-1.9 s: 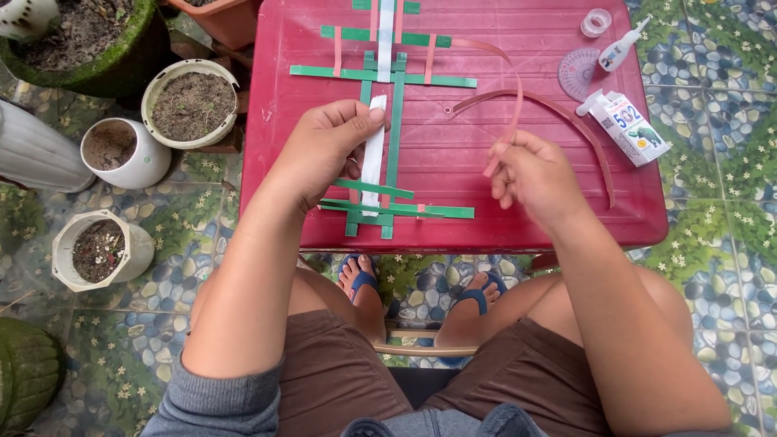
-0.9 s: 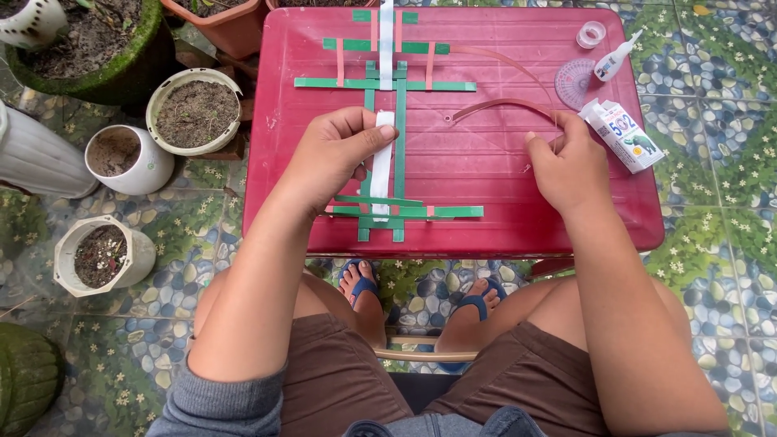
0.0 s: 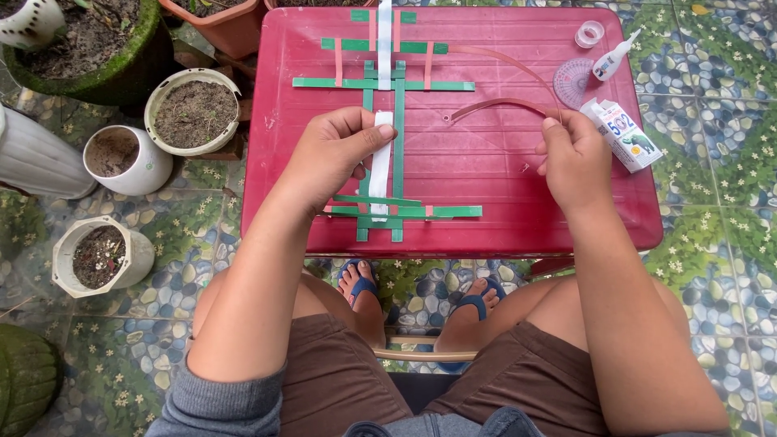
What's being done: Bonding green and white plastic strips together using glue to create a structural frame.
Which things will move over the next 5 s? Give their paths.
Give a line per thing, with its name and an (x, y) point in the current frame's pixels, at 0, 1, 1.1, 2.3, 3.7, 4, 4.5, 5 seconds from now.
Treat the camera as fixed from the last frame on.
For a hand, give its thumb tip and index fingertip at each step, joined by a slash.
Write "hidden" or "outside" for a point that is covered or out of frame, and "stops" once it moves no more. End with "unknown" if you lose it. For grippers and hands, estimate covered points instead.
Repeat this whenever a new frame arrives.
right hand: (549, 122)/(544, 115) (594, 105)/(603, 75) (591, 105)/(595, 77) (599, 107)/(605, 81) (593, 111)/(599, 84) (609, 104)/(584, 98) (594, 118)/(572, 104) (597, 126)/(589, 98)

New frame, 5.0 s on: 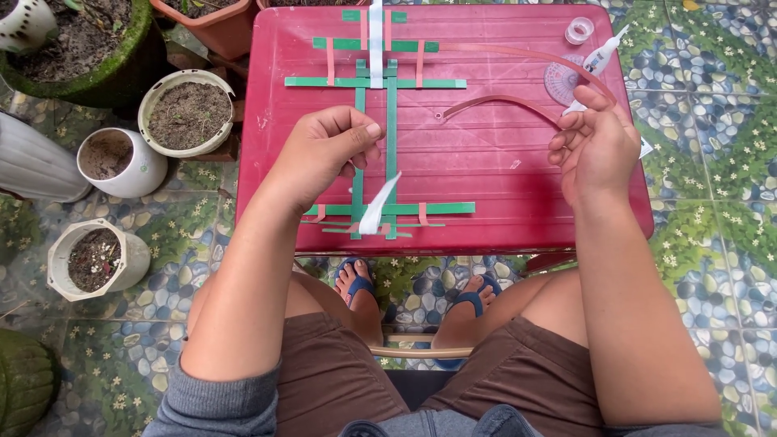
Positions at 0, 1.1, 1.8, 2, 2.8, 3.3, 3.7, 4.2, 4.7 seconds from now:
green, white and pink plastic strip frame: (388, 124) (393, 141) (380, 146) (366, 141) (367, 141) (360, 139) (331, 135) (258, 130) (312, 162)
left hand: (376, 128)/(373, 143) (350, 271)/(349, 243) (290, 251)/(302, 245) (296, 270)/(233, 227) (312, 216)/(233, 192) (306, 209)/(263, 186) (228, 189)/(217, 189) (148, 203)/(109, 202) (124, 210)/(130, 172)
right hand: (585, 120)/(577, 92) (584, 116)/(593, 89) (577, 120)/(583, 93) (581, 117)/(579, 93) (594, 110)/(566, 91) (575, 114)/(558, 97) (566, 135)/(556, 93) (558, 133)/(552, 93) (514, 134)/(471, 142)

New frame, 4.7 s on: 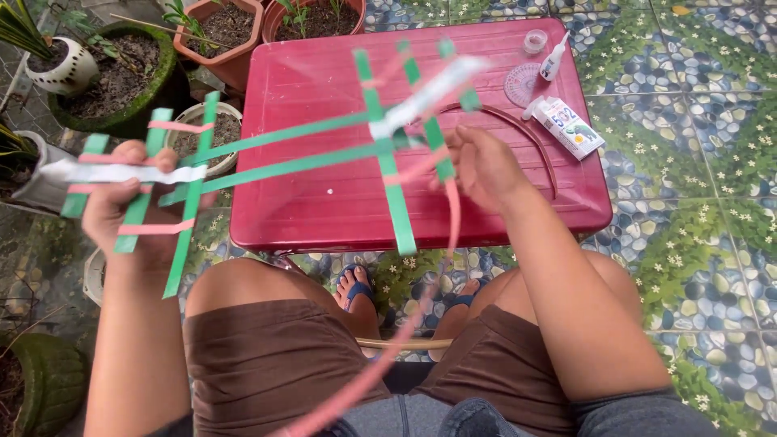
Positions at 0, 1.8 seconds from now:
green, white and pink plastic strip frame: (285, 153) (367, 120)
left hand: (137, 187)/(143, 159) (281, 104)/(287, 94)
right hand: (459, 125)/(426, 135) (426, 158)/(422, 160)

